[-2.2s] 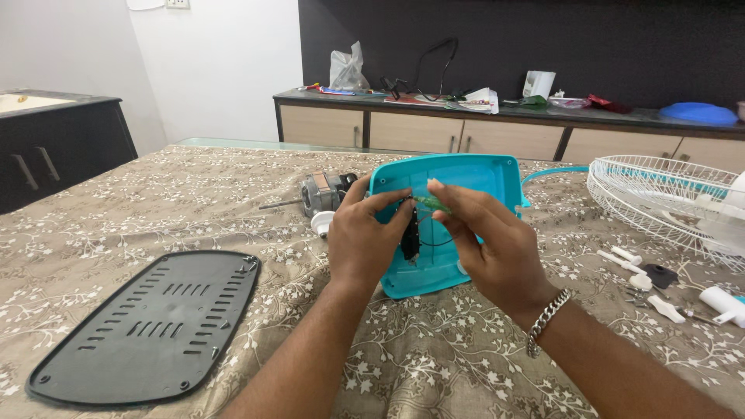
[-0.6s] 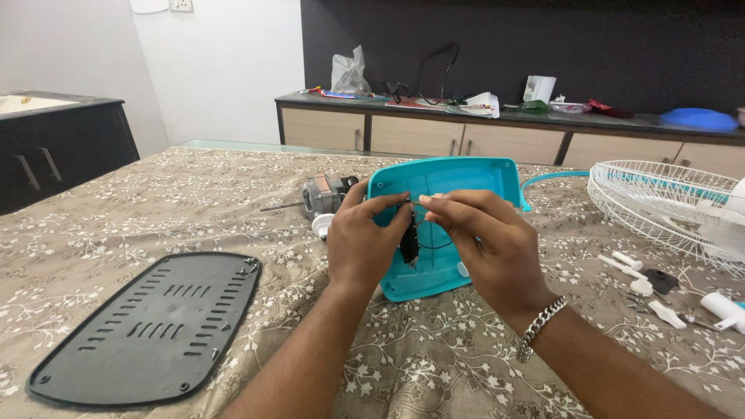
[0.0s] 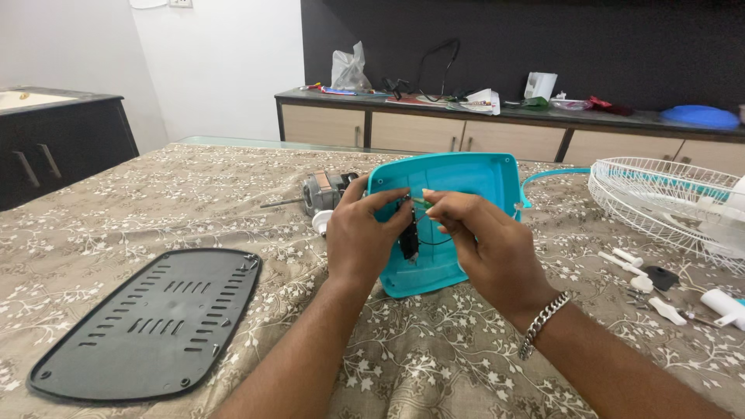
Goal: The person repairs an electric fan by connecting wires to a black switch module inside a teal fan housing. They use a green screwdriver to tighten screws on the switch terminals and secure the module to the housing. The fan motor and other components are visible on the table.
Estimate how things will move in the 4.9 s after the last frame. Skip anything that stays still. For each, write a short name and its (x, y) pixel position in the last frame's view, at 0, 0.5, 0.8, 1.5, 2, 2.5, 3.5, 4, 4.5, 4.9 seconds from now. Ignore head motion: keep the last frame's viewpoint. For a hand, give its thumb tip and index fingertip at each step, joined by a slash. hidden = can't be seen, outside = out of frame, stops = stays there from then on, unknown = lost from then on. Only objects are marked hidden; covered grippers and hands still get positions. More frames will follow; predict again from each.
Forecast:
green screwdriver: (425, 204) (427, 204) (427, 205) (430, 204) (498, 185) (571, 292) (565, 296) stops
small metal screw: hidden hidden hidden hidden hidden hidden hidden hidden (376, 240) (434, 250)
left hand: (411, 206)/(403, 189) (411, 206)/(405, 190) (410, 206)/(404, 190) (410, 208)/(404, 190) (399, 208)/(378, 181) (217, 316)/(208, 316) (210, 358)/(206, 346) (213, 348)/(209, 348) (368, 247)/(366, 237) (432, 263)/(427, 236)
right hand: (444, 222)/(435, 209) (441, 218)/(438, 202) (439, 220)/(438, 202) (435, 222)/(434, 203) (493, 171)/(492, 134) (544, 262)/(541, 258) (537, 260)/(546, 263) (543, 253)/(548, 252) (458, 242)/(448, 239) (443, 255)/(423, 263)

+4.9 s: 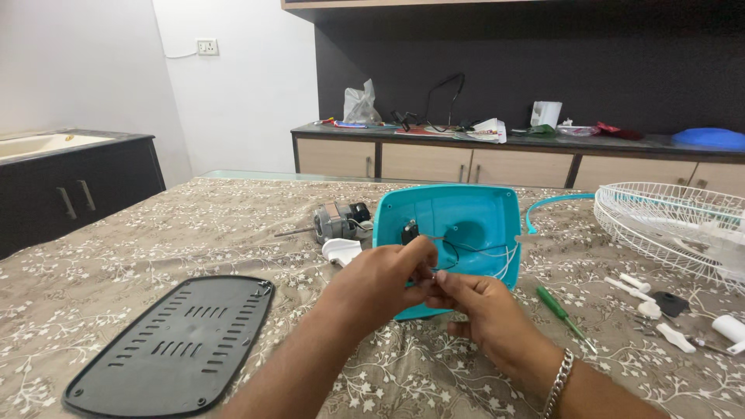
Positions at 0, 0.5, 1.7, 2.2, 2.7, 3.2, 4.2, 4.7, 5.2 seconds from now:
left hand: (433, 286)/(427, 260) (393, 252)/(355, 225) (424, 260)/(407, 258) (401, 252)/(403, 250) (402, 251)/(404, 251) stops
right hand: (444, 278)/(427, 286) (443, 288)/(434, 293) (454, 273)/(445, 271) (440, 275)/(431, 274) (435, 274)/(429, 275) (436, 275)/(440, 274) (431, 281)/(439, 274) stops

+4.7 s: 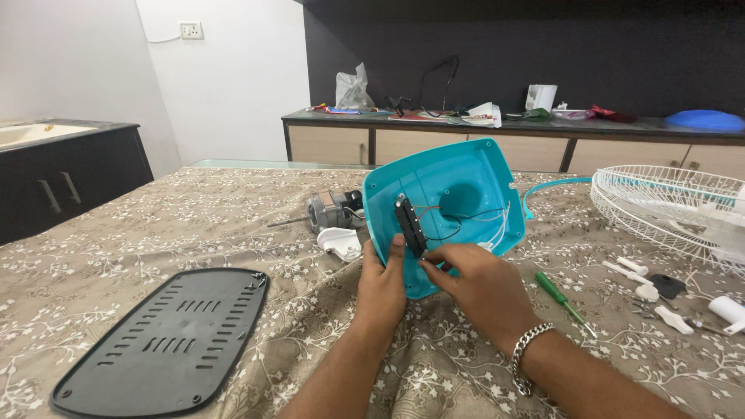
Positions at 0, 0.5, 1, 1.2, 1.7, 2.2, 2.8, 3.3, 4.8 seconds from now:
teal fan base housing: (442, 214) (445, 215) (446, 216) (446, 217) (441, 217) (432, 206) (429, 200) (426, 198) (429, 203)
green screwdriver: (563, 303) (563, 303) (563, 303) (563, 303) (560, 303) (557, 303) (507, 195) (462, 229) (443, 223)
left hand: (396, 236)/(397, 238) (398, 236)/(399, 240) (399, 237)/(401, 239) (397, 236)/(399, 240) (395, 233)/(396, 235) (409, 240)/(392, 232) (420, 245)/(396, 231) (419, 251)/(393, 232) (416, 252)/(389, 233)
right hand: (424, 271)/(432, 261) (424, 268)/(433, 260) (425, 268)/(438, 263) (426, 273)/(432, 258) (450, 236)/(470, 256) (539, 294)/(552, 292) (514, 185)/(507, 191) (457, 226)/(469, 221) (449, 221)/(454, 194)

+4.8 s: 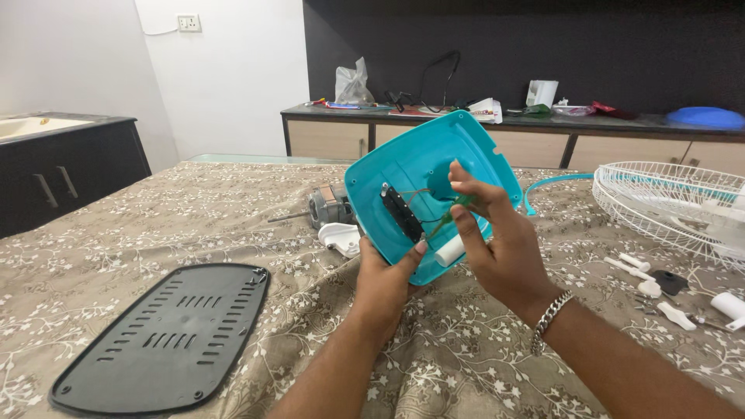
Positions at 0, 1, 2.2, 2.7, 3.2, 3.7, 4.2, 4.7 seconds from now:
right hand: (454, 215)/(460, 187) (445, 233)/(445, 185) (441, 237)/(441, 196) (444, 236)/(439, 199) (451, 226)/(457, 167) (453, 225)/(455, 172) (443, 240)/(423, 201) (440, 237)/(425, 204)

